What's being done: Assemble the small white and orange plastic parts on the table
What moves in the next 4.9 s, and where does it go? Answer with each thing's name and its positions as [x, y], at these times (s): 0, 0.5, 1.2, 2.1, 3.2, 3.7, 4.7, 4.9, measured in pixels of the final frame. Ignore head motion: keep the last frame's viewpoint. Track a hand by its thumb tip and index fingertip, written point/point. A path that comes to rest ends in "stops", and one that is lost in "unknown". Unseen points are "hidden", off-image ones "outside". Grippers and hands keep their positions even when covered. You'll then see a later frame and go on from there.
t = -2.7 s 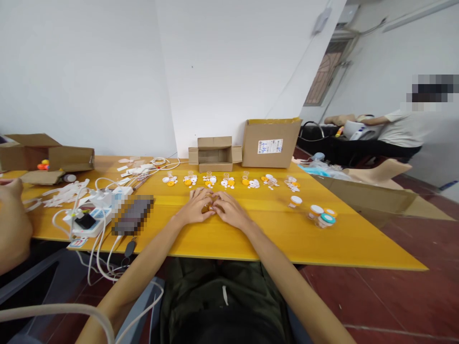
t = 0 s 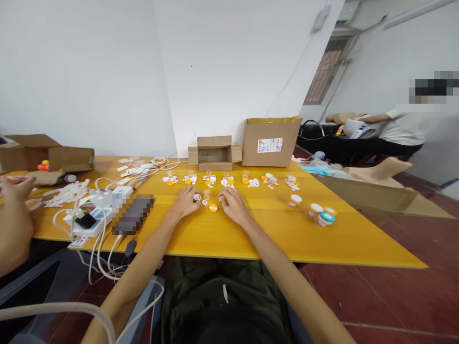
white round plastic cap: [196, 197] [198, 190] [210, 194] [215, 198] [215, 201] [214, 205] stops
left hand: [196, 201]/[199, 198] [200, 188]/[201, 193] [210, 193]/[209, 196] [213, 202]/[214, 197] [215, 212]/[216, 199] stops
right hand: [222, 199]/[216, 200] [221, 199]/[216, 198] [213, 197]/[211, 197] [215, 196]/[216, 200] [213, 202]/[216, 204] [211, 206]/[215, 205] [210, 209]/[213, 204] [210, 209]/[213, 204]

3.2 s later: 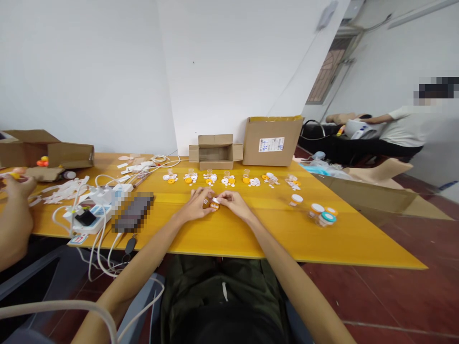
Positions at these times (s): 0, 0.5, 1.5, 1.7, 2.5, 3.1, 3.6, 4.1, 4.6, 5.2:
left hand: [215, 211]/[217, 198] [215, 210]/[217, 198] [216, 209]/[216, 199] [216, 209]/[216, 199] [216, 209]/[216, 201] [215, 209]/[216, 200] [215, 209]/[215, 201] [214, 209]/[215, 201] [203, 202]/[211, 196] [202, 201]/[210, 190]
right hand: [213, 200]/[216, 202] [212, 204]/[215, 204] [210, 207]/[214, 203] [211, 208]/[213, 203] [211, 208]/[213, 203] [210, 208]/[213, 204] [210, 208]/[213, 203] [210, 207]/[213, 204] [211, 207]/[212, 202] [211, 212]/[209, 205]

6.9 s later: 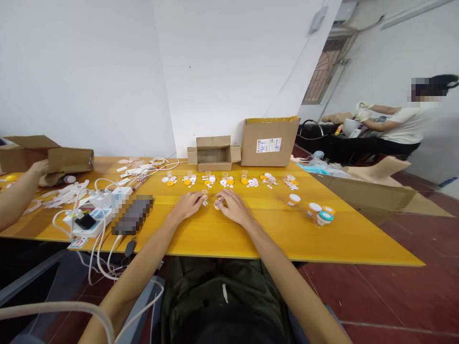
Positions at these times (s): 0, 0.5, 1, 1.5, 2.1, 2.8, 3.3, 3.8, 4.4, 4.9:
left hand: [204, 197]/[204, 202] [202, 201]/[204, 206] [202, 199]/[204, 204] [202, 195]/[202, 198] [200, 196]/[202, 199] [202, 212]/[198, 209] [203, 209]/[198, 208] [204, 204]/[202, 206] [202, 203]/[201, 206] [197, 201]/[196, 202]
right hand: [217, 202]/[214, 201] [222, 201]/[215, 200] [222, 200]/[219, 202] [220, 193]/[216, 197] [207, 205]/[205, 209] [214, 204]/[209, 206] [216, 205]/[211, 204] [207, 208]/[206, 208] stops

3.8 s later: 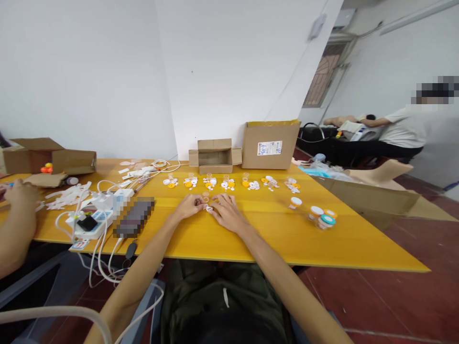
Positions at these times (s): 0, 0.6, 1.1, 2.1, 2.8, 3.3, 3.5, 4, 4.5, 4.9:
left hand: [205, 206]/[203, 209] [203, 206]/[202, 208] [198, 204]/[197, 204] [199, 204]/[195, 205] [206, 205]/[204, 204] [208, 204]/[204, 202] [209, 202]/[204, 204] [209, 200]/[208, 205] [210, 202]/[208, 198] [211, 202]/[211, 198]
right hand: [209, 211]/[207, 210] [212, 210]/[208, 212] [212, 210]/[208, 210] [214, 209]/[213, 200] [212, 208]/[207, 202] [210, 210]/[206, 212] [211, 206]/[208, 209] stops

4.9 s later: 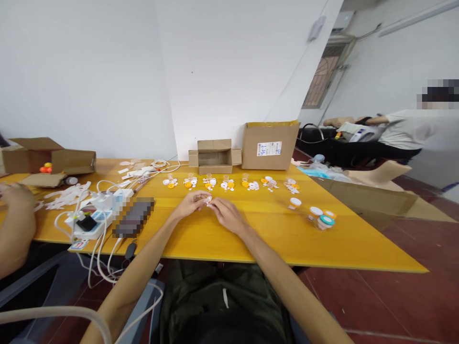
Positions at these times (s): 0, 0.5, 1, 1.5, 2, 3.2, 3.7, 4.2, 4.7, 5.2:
left hand: [211, 202]/[211, 199] [212, 205]/[215, 202] [211, 203]/[212, 201] [211, 204]/[208, 203] [212, 204]/[208, 205] stops
right hand: [210, 207]/[205, 209] [212, 207]/[205, 208] [212, 203]/[207, 204] [212, 202]/[209, 205] [212, 203]/[209, 206] [213, 204]/[211, 205] [212, 204]/[210, 200] [211, 204]/[209, 202] stops

